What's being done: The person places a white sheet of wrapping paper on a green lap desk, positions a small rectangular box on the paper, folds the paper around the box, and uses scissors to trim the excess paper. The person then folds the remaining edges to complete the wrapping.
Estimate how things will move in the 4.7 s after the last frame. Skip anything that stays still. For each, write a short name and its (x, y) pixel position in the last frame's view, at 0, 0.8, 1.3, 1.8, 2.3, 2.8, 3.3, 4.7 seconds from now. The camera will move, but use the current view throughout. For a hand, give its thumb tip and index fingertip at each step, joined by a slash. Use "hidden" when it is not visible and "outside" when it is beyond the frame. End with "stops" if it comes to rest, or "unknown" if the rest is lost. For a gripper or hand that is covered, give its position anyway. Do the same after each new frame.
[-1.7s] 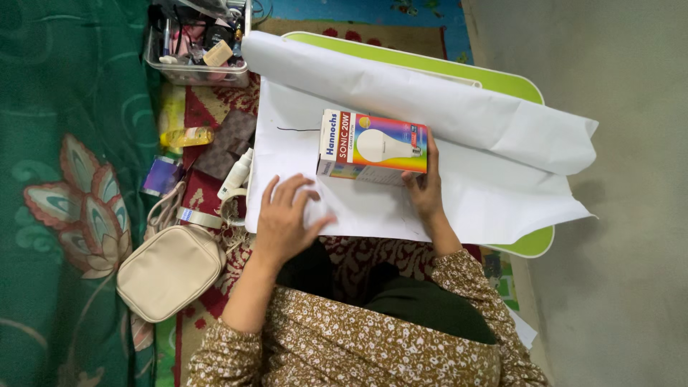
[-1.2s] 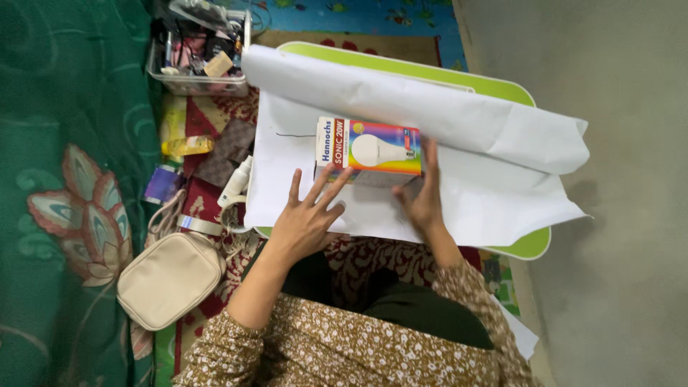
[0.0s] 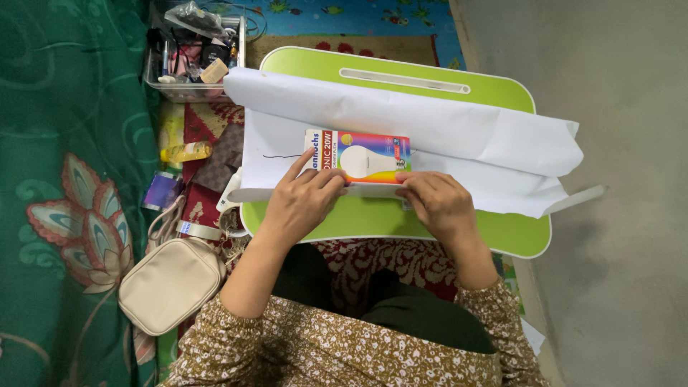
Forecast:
colorful light bulb box: (357, 159) (356, 153) (352, 151) (351, 152) (355, 155) (352, 154) (352, 154) (345, 151)
white wrapping paper sheet: (400, 148) (398, 144) (395, 141) (391, 139) (392, 142) (391, 140) (388, 141) (381, 139)
left hand: (340, 189)/(336, 182) (341, 175)/(332, 165) (330, 168)/(326, 159) (366, 176)/(352, 158) (368, 164)/(358, 143) (366, 160)/(358, 138) (365, 175)/(355, 145) (311, 180)/(280, 146)
right hand: (400, 192)/(404, 185) (395, 172)/(404, 168) (386, 168)/(401, 167) (387, 167)/(400, 164) (389, 167)/(390, 141) (382, 156)/(382, 132) (380, 154)/(378, 132) (379, 152)/(373, 132)

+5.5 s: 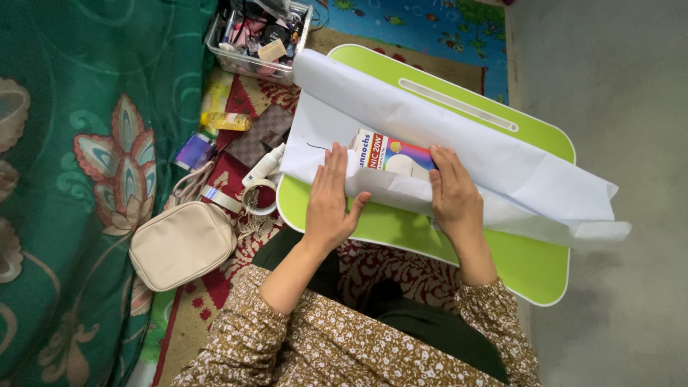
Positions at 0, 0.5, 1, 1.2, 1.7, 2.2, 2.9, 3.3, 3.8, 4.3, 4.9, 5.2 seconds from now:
left hand: (369, 193)/(340, 149) (389, 198)/(383, 160) (368, 203)/(378, 171) (373, 206)/(387, 177) (417, 202)/(410, 169) (417, 190)/(404, 175) (417, 188)/(401, 176) (415, 189)/(400, 175) (414, 189)/(400, 175) (409, 187)/(395, 170) (383, 179)/(371, 169) (382, 161)/(374, 153)
right hand: (433, 170)/(432, 151) (434, 172)/(435, 150) (431, 173)/(431, 150) (432, 172)/(432, 150) (433, 173)/(434, 152) (434, 175)/(437, 154) (439, 179)/(447, 160) (441, 181)/(445, 161) (426, 190)/(442, 173) (423, 191)/(436, 186) stops

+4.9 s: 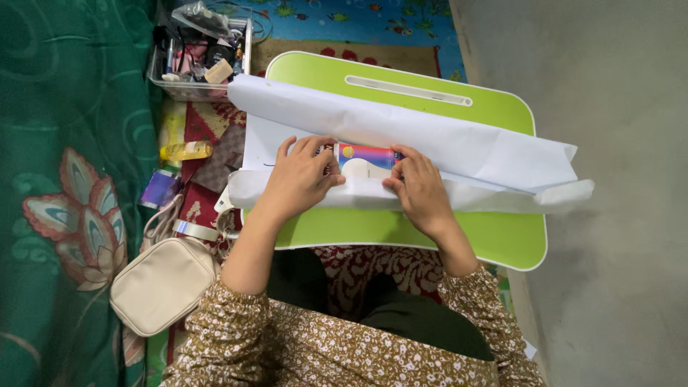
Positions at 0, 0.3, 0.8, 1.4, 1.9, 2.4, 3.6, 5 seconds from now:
left hand: (342, 180)/(328, 173) (337, 162)/(327, 155) (394, 235)/(390, 189) (378, 221)/(358, 176) (384, 228)/(359, 177) (385, 229)/(361, 178) (376, 224)/(360, 178) (374, 221)/(361, 179)
right hand: (383, 182)/(397, 177) (384, 183)/(397, 178) (391, 179)/(396, 174) (382, 181)/(396, 177) (411, 169)/(411, 140) (409, 130)/(393, 77) (370, 161)/(367, 148) (483, 179)/(482, 176)

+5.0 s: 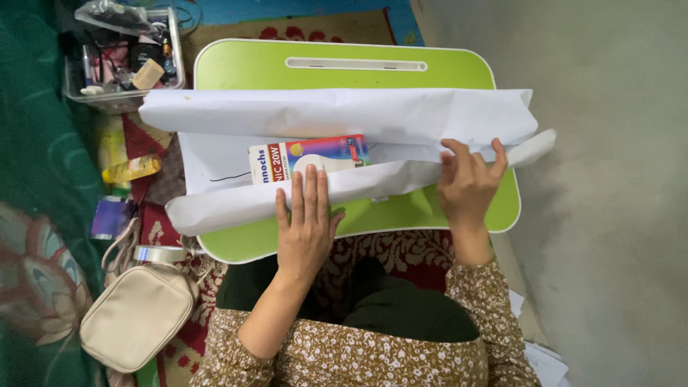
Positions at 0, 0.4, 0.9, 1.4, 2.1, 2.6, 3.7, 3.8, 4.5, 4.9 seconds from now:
white wrapping paper sheet: (360, 148) (360, 148) (360, 147) (356, 148) (357, 143) (359, 137) (354, 142) (355, 142) (356, 140) (349, 139)
left hand: (342, 213)/(318, 173) (338, 212)/(322, 173) (338, 214)/(323, 173) (345, 216)/(319, 171) (364, 197)/(315, 138) (359, 198)/(312, 140) (356, 189)/(311, 139) (354, 185)/(313, 138) (336, 176)/(315, 130) (315, 173)/(296, 141)
right hand: (445, 151)/(443, 147) (453, 137)/(454, 150) (431, 139)/(438, 138) (330, 177)/(327, 144) (333, 131)/(332, 137) (303, 119)/(329, 129) (339, 173)/(330, 143) stops

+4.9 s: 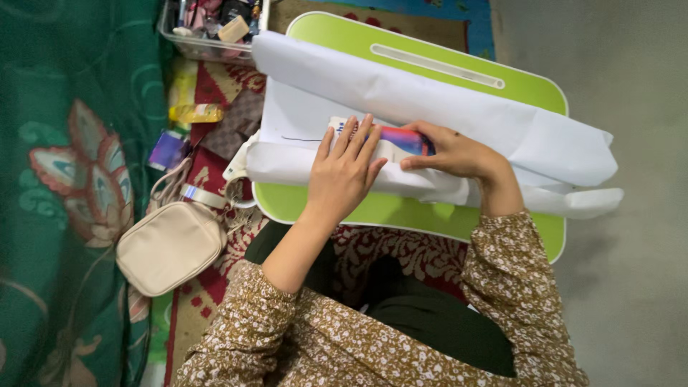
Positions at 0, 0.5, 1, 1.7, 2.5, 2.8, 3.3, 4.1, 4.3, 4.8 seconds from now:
pink-handled scissors: (169, 186) (169, 186) (169, 186) (169, 188) (160, 112) (215, 78) (449, 66) (439, 68) (444, 77) (486, 74)
left hand: (385, 160)/(377, 124) (378, 164)/(371, 128) (296, 189)/(288, 163) (185, 180)/(176, 186) (137, 170)/(136, 143) (186, 142)/(179, 109) (375, 116)/(390, 95) (379, 120)/(390, 93) (383, 124)/(398, 96) (428, 158)/(425, 132)
right hand: (403, 167)/(399, 134) (401, 165)/(397, 137) (403, 164)/(399, 134) (405, 163)/(401, 136) (408, 165)/(404, 137) (408, 167)/(403, 138) (407, 171)/(402, 139) (404, 145)/(412, 104) (402, 134)/(404, 105) (457, 129)/(484, 111)

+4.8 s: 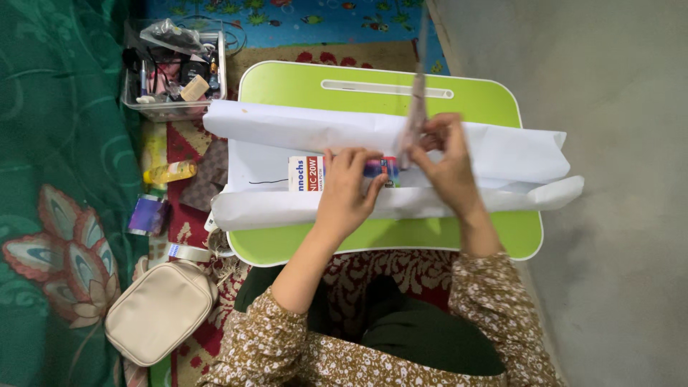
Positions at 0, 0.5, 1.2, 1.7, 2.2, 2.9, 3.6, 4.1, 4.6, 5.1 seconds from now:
pink-handled scissors: (418, 95) (450, 145) (454, 178) (448, 126) (409, 102) (447, 138) (392, 147) (387, 147) (382, 152) (381, 152)
left hand: (385, 178)/(377, 155) (384, 175)/(380, 165) (380, 179)/(378, 166) (396, 187)/(378, 169) (391, 184)/(376, 169) (392, 182)/(376, 169) (384, 181)/(373, 169) (374, 226)/(364, 183) (365, 222)/(352, 180) (364, 220)/(348, 176)
right hand: (406, 147)/(426, 126) (491, 167)/(490, 153) (482, 189)/(484, 177) (469, 152)/(478, 136) (422, 137)/(432, 104) (441, 173)/(458, 150) (389, 198)/(418, 149) (384, 198)/(425, 141) stops

